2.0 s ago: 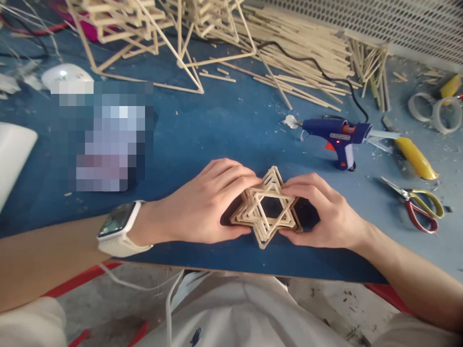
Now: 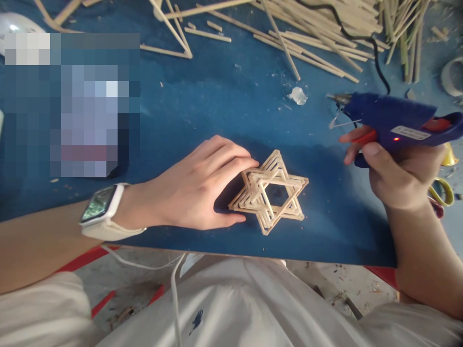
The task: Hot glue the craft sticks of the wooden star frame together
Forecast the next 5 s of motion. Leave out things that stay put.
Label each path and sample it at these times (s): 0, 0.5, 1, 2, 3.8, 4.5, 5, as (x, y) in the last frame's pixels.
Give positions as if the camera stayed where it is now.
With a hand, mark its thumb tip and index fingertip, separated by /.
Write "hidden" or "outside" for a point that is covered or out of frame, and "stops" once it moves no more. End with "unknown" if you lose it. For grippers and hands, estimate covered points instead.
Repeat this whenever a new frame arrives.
wooden stick star frame: (271, 193) (270, 193) (275, 216) (271, 219) (272, 220) (271, 224) (270, 224)
blue hot glue gun: (399, 123) hidden hidden (350, 158) (390, 144) (320, 124) (304, 139)
left hand: (242, 211)/(262, 168) (245, 206)/(261, 168) (247, 219)/(260, 191) (251, 229)/(259, 200) (252, 226)/(260, 200) (251, 233)/(262, 204) (252, 227)/(261, 203)

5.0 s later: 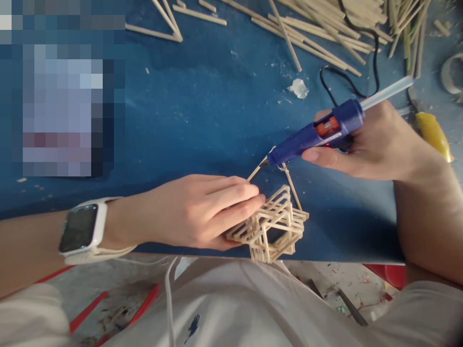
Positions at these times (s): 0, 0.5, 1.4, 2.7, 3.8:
right hand: (300, 159)/(321, 150) (299, 155)/(319, 152) (295, 160)/(324, 156) (299, 157)/(322, 151) (299, 157)/(330, 155)

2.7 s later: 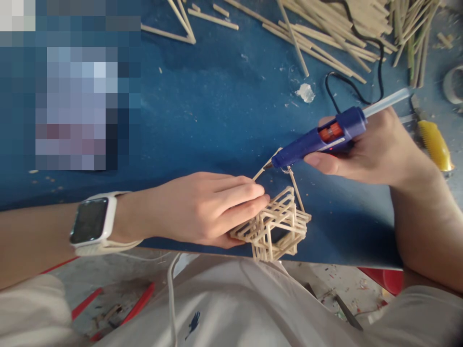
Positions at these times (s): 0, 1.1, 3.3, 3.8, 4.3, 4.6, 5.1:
wooden stick star frame: (273, 227) (273, 226) (281, 201) (279, 194) (278, 189) stops
blue hot glue gun: (321, 139) (321, 142) hidden (375, 94) stops
left hand: (254, 232)/(266, 205) (252, 228)/(266, 204) (252, 216)/(273, 176) (253, 209)/(267, 175) (255, 212)/(267, 170) (256, 217)/(262, 168) (250, 206)/(262, 168)
right hand: (304, 159)/(327, 154) (305, 159)/(335, 159) unknown

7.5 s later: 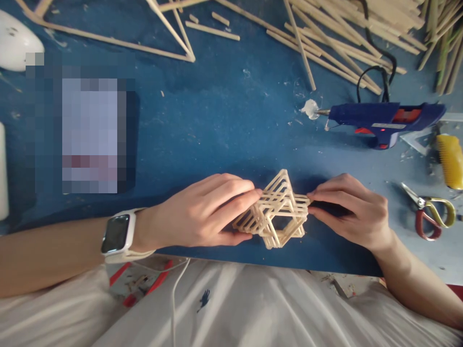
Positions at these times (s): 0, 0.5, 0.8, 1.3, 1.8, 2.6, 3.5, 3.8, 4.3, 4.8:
left hand: (253, 230)/(263, 197) (251, 224)/(258, 192) (251, 224)/(257, 191) (250, 224)/(259, 191) (251, 225)/(261, 192) (250, 224)/(262, 192) (250, 225)/(262, 192) (250, 224)/(263, 193) (251, 225)/(263, 193) (248, 221)/(263, 194)
right hand: (309, 204)/(309, 198) (307, 204)/(307, 197) (307, 205)/(306, 198) (304, 211)/(308, 200) (296, 233)/(305, 205) (295, 232)/(305, 206) (296, 232)/(305, 208) (295, 231)/(305, 207) (294, 232)/(302, 212) (293, 233)/(303, 213)

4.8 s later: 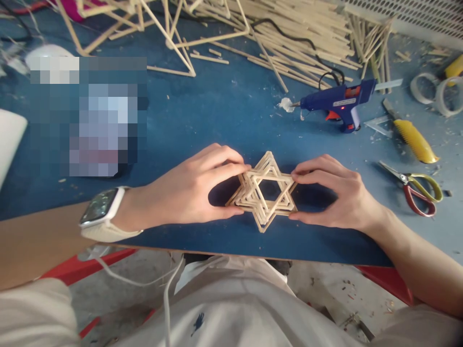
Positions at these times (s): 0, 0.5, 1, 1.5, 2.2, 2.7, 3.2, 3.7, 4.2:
wooden stick star frame: (264, 191) (264, 192) (267, 196) (266, 197) (266, 193) (269, 195) (272, 199) stops
blue hot glue gun: (340, 101) (340, 101) (340, 101) (374, 90) (358, 173) (354, 190) (347, 191) (342, 190) (342, 190)
left hand: (242, 204)/(254, 171) (243, 205)/(253, 173) (241, 222)/(264, 172) (259, 223)/(270, 191) (267, 224)/(261, 199) (269, 209)/(260, 198) (274, 204)/(255, 198) stops
right hand: (289, 215)/(293, 184) (289, 216)/(293, 184) (370, 145)/(440, 88) (339, 125)/(350, 101) (344, 198)/(344, 188) (334, 218)/(351, 206) (331, 212)/(340, 202) (325, 211)/(343, 202) (322, 206)/(343, 202)

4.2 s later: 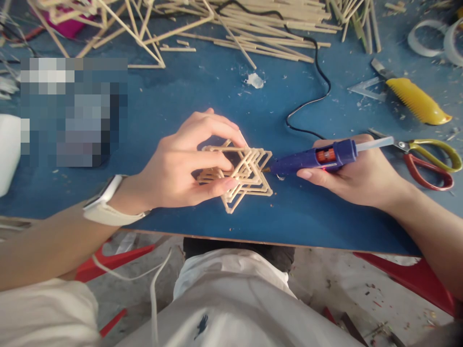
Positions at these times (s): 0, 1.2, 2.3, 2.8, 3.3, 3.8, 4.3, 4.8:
blue hot glue gun: (316, 159) (316, 159) (317, 160) (373, 122) (325, 221) (298, 224) (296, 222) (296, 221)
left hand: (235, 177)/(224, 177) (236, 177)/(223, 179) (241, 187)/(225, 180) (222, 204)/(227, 168) (226, 195)/(233, 170) (229, 188)/(230, 173) stops
right hand: (294, 179)/(324, 176) (296, 175)/(326, 176) (293, 180)/(321, 176) (367, 135)/(331, 147) (292, 237)/(310, 222) (267, 234)/(292, 221) (267, 229)/(293, 222) (269, 223)/(297, 226)

